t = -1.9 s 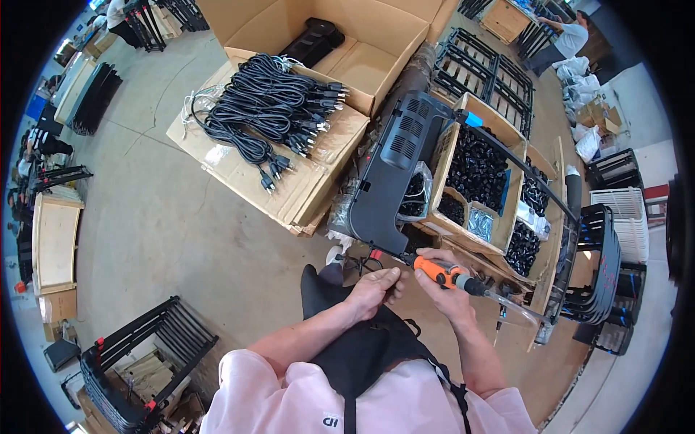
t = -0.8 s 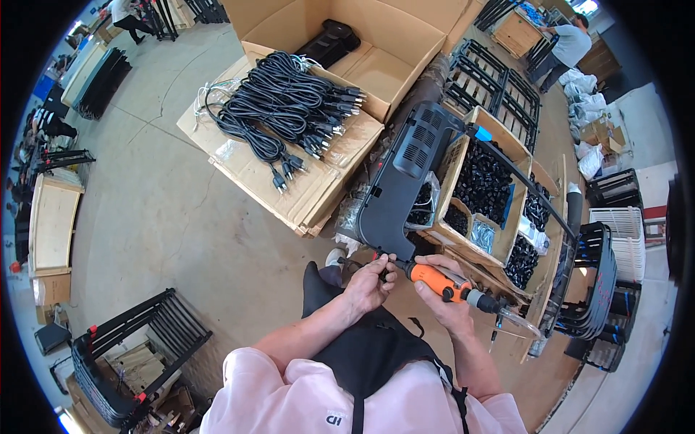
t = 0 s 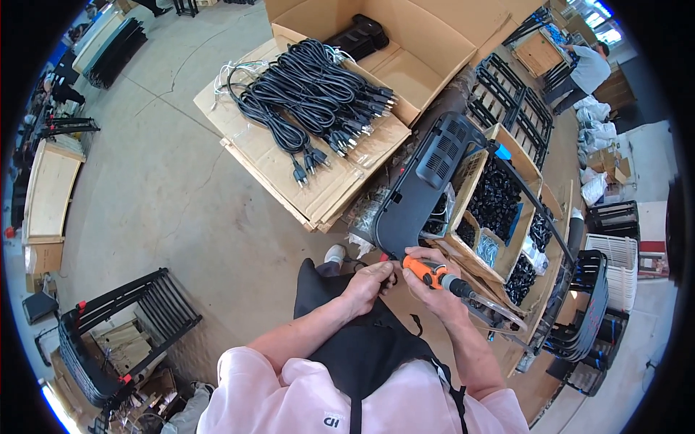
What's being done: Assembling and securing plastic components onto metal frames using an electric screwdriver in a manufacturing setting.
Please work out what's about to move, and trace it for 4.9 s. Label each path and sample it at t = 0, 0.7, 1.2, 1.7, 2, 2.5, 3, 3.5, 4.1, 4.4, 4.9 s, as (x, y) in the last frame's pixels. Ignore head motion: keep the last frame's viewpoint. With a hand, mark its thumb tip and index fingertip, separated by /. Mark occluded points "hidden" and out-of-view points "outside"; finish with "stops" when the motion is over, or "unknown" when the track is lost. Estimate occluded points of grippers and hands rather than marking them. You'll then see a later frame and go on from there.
orange power screwdriver: (426, 271) (445, 262) (444, 242) (420, 219) (420, 219) (483, 214) (519, 219) (538, 171) (518, 137) (515, 136) (526, 134)
left hand: (388, 264)/(398, 268) (387, 237)/(397, 245) (391, 225)/(403, 233) (398, 237)/(406, 246) (397, 236)/(405, 244) (404, 204)/(418, 211) (455, 192)/(466, 199) (466, 201)/(473, 207) (468, 173)/(474, 177) (471, 152)/(477, 160) (468, 141)/(475, 144)
right hand: (408, 273)/(413, 256) (426, 267)/(439, 240) (424, 243)/(437, 217) (404, 221)/(410, 202) (402, 221)/(407, 205) (464, 217)/(476, 191) (504, 218)/(516, 199) (525, 167)/(534, 155) (505, 136)/(509, 127) (501, 136)/(503, 131) (515, 132)/(517, 121)

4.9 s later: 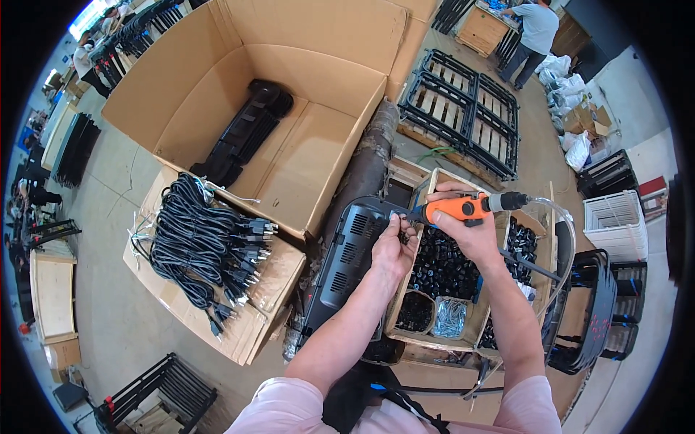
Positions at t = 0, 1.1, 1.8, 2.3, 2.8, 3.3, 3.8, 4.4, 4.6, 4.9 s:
orange power screwdriver: (456, 208) (414, 184) (428, 203) (420, 228) (386, 211) (366, 205) (396, 227) (517, 361) (526, 355) (519, 336)
left hand: (394, 216)/(403, 217) (400, 241)/(413, 244) (369, 228)/(384, 235) (359, 222)/(374, 228) (366, 238)/(382, 236) (375, 294)/(387, 293) (357, 311)/(371, 311) (396, 341)/(391, 343) (395, 340)/(389, 345) (421, 285)/(417, 278)
right hand: (437, 215)/(441, 190) (396, 195)/(400, 178) (409, 211)/(412, 183) (404, 238)/(408, 204) (371, 218)/(376, 189) (352, 214)/(356, 200) (372, 230)/(384, 199) (503, 356)/(520, 331) (514, 352)/(526, 330) (506, 335)/(516, 317)

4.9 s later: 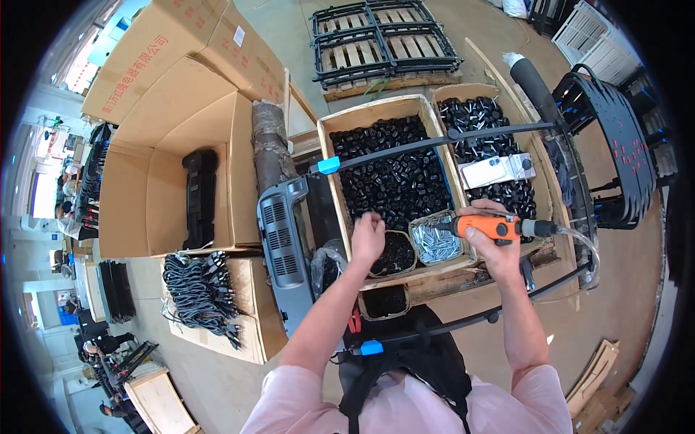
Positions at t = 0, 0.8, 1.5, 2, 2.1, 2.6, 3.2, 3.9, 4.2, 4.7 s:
orange power screwdriver: (485, 227) (441, 183) (433, 190) stops
small black plastic roller: hidden hidden (380, 260) (389, 260) (393, 260) (382, 274) (360, 287) (336, 297) (297, 307) (291, 310)
left hand: (383, 224)/(378, 220) (381, 199)/(376, 195) (380, 258)/(385, 252) (390, 260)/(395, 257) (392, 259)/(398, 257) (379, 275)/(385, 274) (359, 288)/(368, 290) (336, 297)/(347, 298) (305, 322)/(308, 312) (289, 332)/(299, 327)
right hand: (470, 233)/(477, 204) (424, 186)/(430, 180) (434, 241)/(438, 239) (433, 236)/(439, 235) (436, 236)/(441, 235) (402, 270)/(400, 267) (373, 289)/(368, 281) (342, 310)/(341, 296) (307, 310)/(299, 298) (298, 311)/(291, 301)

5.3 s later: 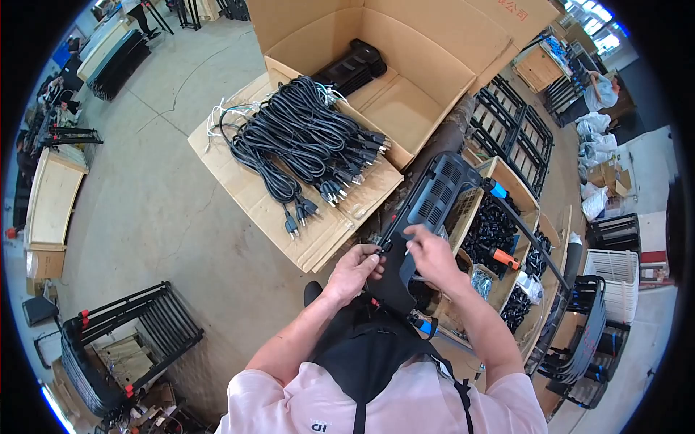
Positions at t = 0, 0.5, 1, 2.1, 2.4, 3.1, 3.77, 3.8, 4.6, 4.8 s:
orange power screwdriver: (505, 258) (505, 258) (505, 258) (505, 258) (505, 258) (505, 258) (505, 258) (505, 258) (498, 246) (493, 235)
small black plastic roller: (378, 254) (416, 251) (435, 214) (426, 174) (426, 174) hidden hidden hidden hidden hidden
left hand: (376, 255)/(382, 250) (411, 252)/(417, 251) (418, 221)/(427, 229) (371, 259)/(384, 242) (405, 257)/(413, 244) (459, 254)/(453, 257) (444, 248)/(449, 257) (445, 249)/(451, 258) (467, 273)/(470, 279) (462, 275)/(465, 279)
right hand: (412, 246)/(408, 234) (427, 240)/(426, 229) (438, 215)/(440, 203) (464, 213)/(466, 201) (457, 273)/(454, 267) (438, 265)/(438, 263) (458, 267)/(455, 261) (461, 267)/(458, 262) (483, 242)/(491, 240) (475, 233)/(483, 229)

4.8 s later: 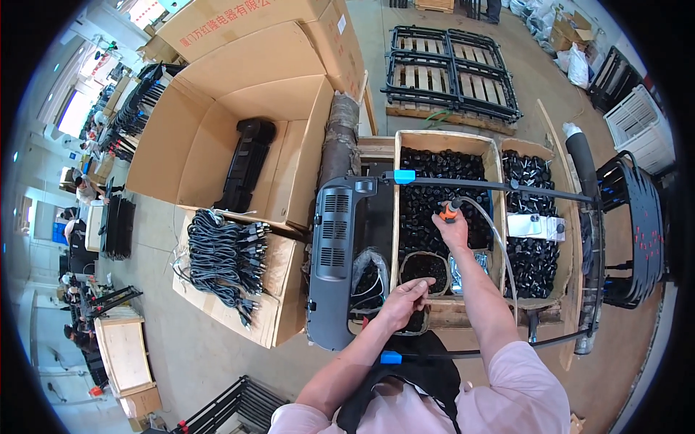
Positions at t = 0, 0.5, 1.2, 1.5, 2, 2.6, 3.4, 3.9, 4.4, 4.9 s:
orange power screwdriver: (450, 213) (465, 244) (344, 232) (323, 213) (314, 202) (295, 196) (303, 233) (306, 233) (309, 220) (298, 217)
handful of black screws: hidden hidden (356, 237) (352, 237) hidden hidden (344, 247) (346, 249) (347, 266) (348, 282)
left hand: (424, 282)/(434, 282) (389, 250)/(399, 254) (340, 220)/(350, 220) (339, 224)/(351, 221) (355, 247)/(366, 240) (345, 251)/(357, 246) (331, 233)/(340, 231) (332, 234)/(342, 230) (349, 247)/(362, 243) (357, 285)/(369, 282)
right hand: (437, 218)/(447, 207) (453, 244)/(467, 220) (356, 235)/(369, 203) (335, 214)/(345, 185) (324, 206)/(330, 180) (310, 203)/(311, 186) (322, 235)/(329, 206) (325, 236)/(331, 207) (323, 222)/(327, 196) (314, 221)/(314, 206)

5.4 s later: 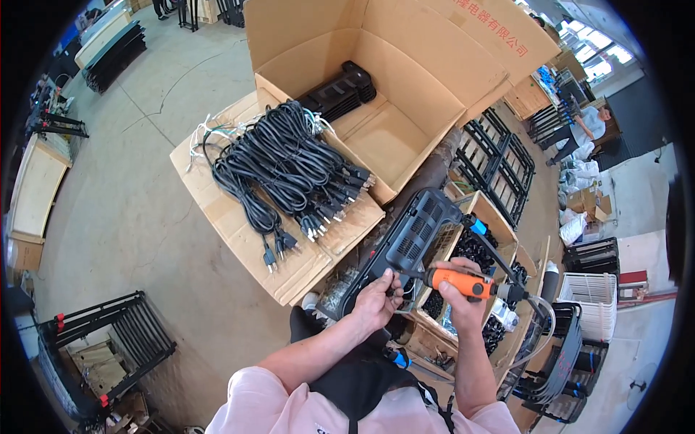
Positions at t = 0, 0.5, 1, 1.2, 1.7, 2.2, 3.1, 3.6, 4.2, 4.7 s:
orange power screwdriver: (460, 283) (451, 306) (445, 309) (435, 306) (420, 289) (409, 284) (433, 322) (408, 309) (406, 313) (456, 424)
handful of black screws: (391, 291) (384, 303) (379, 306) (380, 306) hidden hidden (371, 314) (364, 310) hidden hidden
left hand: (388, 271)/(396, 277) (386, 283)/(394, 287) (379, 285)/(390, 287) (379, 287)/(391, 290) (386, 310)/(395, 312) (375, 305)/(384, 308) (369, 294)/(380, 297) (361, 292)/(371, 290) (376, 310)/(388, 313) (445, 295)/(448, 292)
right hand: (442, 284)/(455, 260) (431, 309)/(445, 285) (423, 312)/(438, 287) (414, 308)/(430, 283) (400, 290)/(414, 268) (389, 287)/(398, 268) (412, 325)/(426, 300) (389, 312)/(401, 290) (389, 316)/(401, 293) (451, 419)/(464, 409)

